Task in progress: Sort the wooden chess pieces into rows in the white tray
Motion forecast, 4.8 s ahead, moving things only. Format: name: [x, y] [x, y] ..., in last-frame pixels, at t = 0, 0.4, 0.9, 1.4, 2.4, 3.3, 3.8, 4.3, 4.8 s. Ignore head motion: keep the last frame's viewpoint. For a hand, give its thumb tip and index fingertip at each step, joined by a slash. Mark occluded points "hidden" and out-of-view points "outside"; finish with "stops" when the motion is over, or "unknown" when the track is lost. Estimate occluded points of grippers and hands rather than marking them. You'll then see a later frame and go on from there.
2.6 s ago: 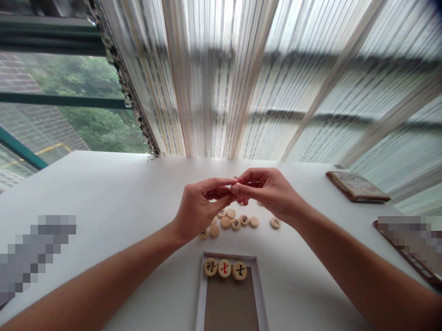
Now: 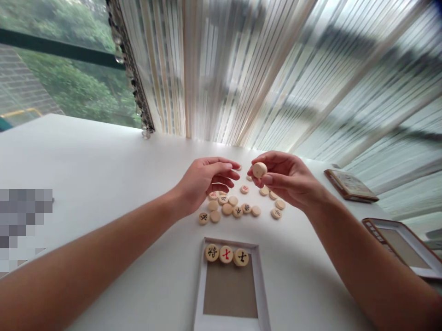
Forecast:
wooden chess piece with red 相: [259, 170] [273, 218] [264, 252] [256, 259] stops
left hand: [236, 167]/[240, 169] [228, 172]/[232, 174] [231, 211]/[236, 215] [231, 210]/[236, 216] [231, 210]/[237, 216] [225, 265]/[241, 236] [224, 258]/[229, 252] [226, 256]/[231, 255] [227, 255]/[232, 256]
right hand: [261, 180]/[255, 165] [271, 234]/[266, 215] [266, 261]/[264, 257] [262, 265]/[256, 264] [245, 269]/[245, 260] [246, 266]/[244, 257] [245, 267]/[243, 261] [244, 265]/[243, 260] [244, 263]/[243, 260]

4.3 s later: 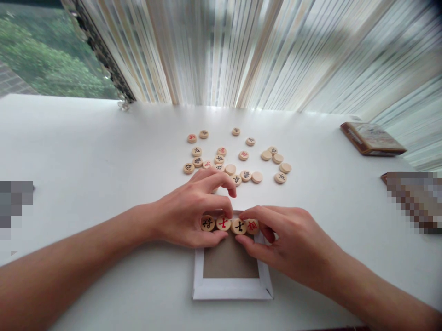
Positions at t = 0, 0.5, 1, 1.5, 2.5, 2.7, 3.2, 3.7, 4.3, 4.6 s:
left hand: [223, 226]/[228, 225] [224, 225]/[228, 225] [222, 227]/[231, 224] [208, 237]/[226, 213] [202, 228]/[217, 208] [202, 227]/[218, 206] [207, 227]/[219, 205] [207, 224]/[222, 203] stops
right hand: [243, 232]/[242, 227] [243, 230]/[242, 227] [244, 229]/[242, 227] [247, 230]/[248, 227] [253, 230]/[253, 226] [256, 234]/[253, 228] [255, 229]/[252, 231] stops

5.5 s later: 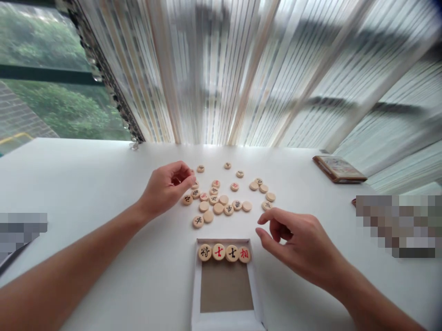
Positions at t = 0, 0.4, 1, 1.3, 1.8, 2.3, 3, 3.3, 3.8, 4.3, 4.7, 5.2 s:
wooden chess piece with red 相: [234, 187] [234, 187] [235, 188] [235, 196] [232, 205] [236, 213] [239, 215] [238, 219] [233, 212] [234, 212] [234, 214] [235, 218]
left hand: [199, 178]/[190, 182] [204, 166]/[199, 173] [210, 170]/[206, 176] [226, 200]/[220, 198] [234, 210]/[231, 205] [235, 216]/[238, 210] [240, 224]/[244, 210] [239, 227]/[242, 215] [235, 218]/[237, 207] [233, 217]/[233, 205] [235, 221]/[238, 208] [238, 230]/[239, 210]
right hand: [260, 229]/[261, 231] [245, 191]/[239, 188] [237, 192]/[231, 192] [231, 196]/[229, 191] [235, 209]/[236, 200] [234, 218]/[237, 207] [233, 229]/[235, 211] [233, 228]/[233, 219] [233, 222]/[229, 208] [234, 221]/[229, 206] [233, 219]/[229, 219] [233, 221]/[232, 235]

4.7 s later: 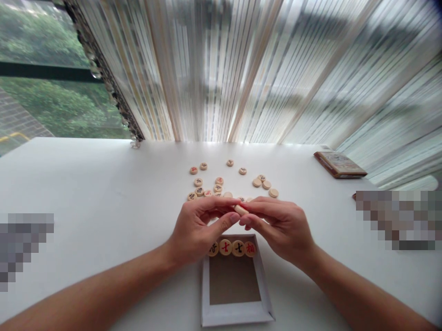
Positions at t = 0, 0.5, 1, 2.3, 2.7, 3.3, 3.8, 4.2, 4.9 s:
wooden chess piece with red 相: [240, 211] [241, 214] [246, 224] [243, 223] [238, 209] [246, 217] [256, 247] [252, 249] [252, 249]
left hand: [241, 218]/[243, 205] [244, 226]/[244, 207] [243, 230]/[247, 220] [248, 235]/[247, 218] [240, 214]/[242, 218] [235, 205]/[236, 220] [220, 201]/[224, 212] stops
right hand: [239, 216]/[235, 216] [240, 217]/[238, 231] [229, 232]/[242, 241] [245, 219]/[251, 243] [241, 214]/[244, 216] [246, 223]/[245, 220] [258, 253]/[258, 248] [257, 255]/[254, 250] [258, 255]/[256, 251]

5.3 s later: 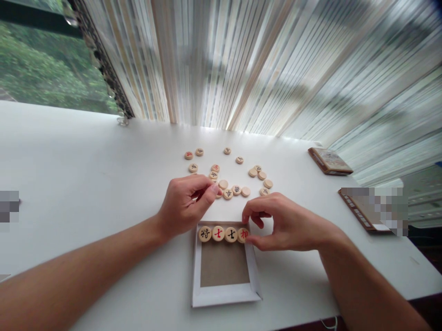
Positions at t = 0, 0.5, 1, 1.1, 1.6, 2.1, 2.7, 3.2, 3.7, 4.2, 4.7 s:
right hand: [248, 237]/[248, 231] [251, 246]/[246, 232] [250, 242]/[245, 235] [250, 242]/[246, 234] [244, 243]/[243, 232] [238, 239]/[238, 231] [233, 241]/[237, 233] [226, 236]/[230, 233] [215, 240]/[226, 240] [212, 234]/[219, 237] [237, 215]/[257, 221]

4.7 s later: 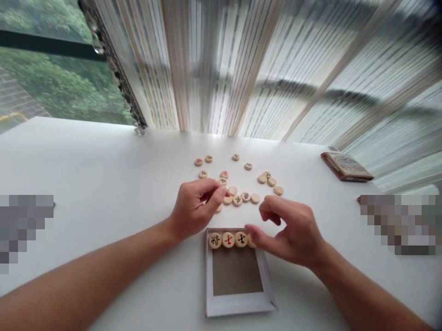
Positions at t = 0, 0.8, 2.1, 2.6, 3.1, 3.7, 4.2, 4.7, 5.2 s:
left hand: [224, 188]/[227, 199] [187, 151]/[193, 156] [198, 164]/[200, 168] [198, 164]/[200, 169] [198, 164]/[199, 169] [195, 162]/[198, 167] [193, 161]/[196, 164] [207, 185]/[208, 182] [207, 183]/[210, 176]
right hand: [248, 222]/[268, 228] [273, 174]/[278, 188] [278, 169]/[271, 188] [281, 168]/[274, 186] [302, 167]/[283, 180] [300, 166]/[283, 178] stops

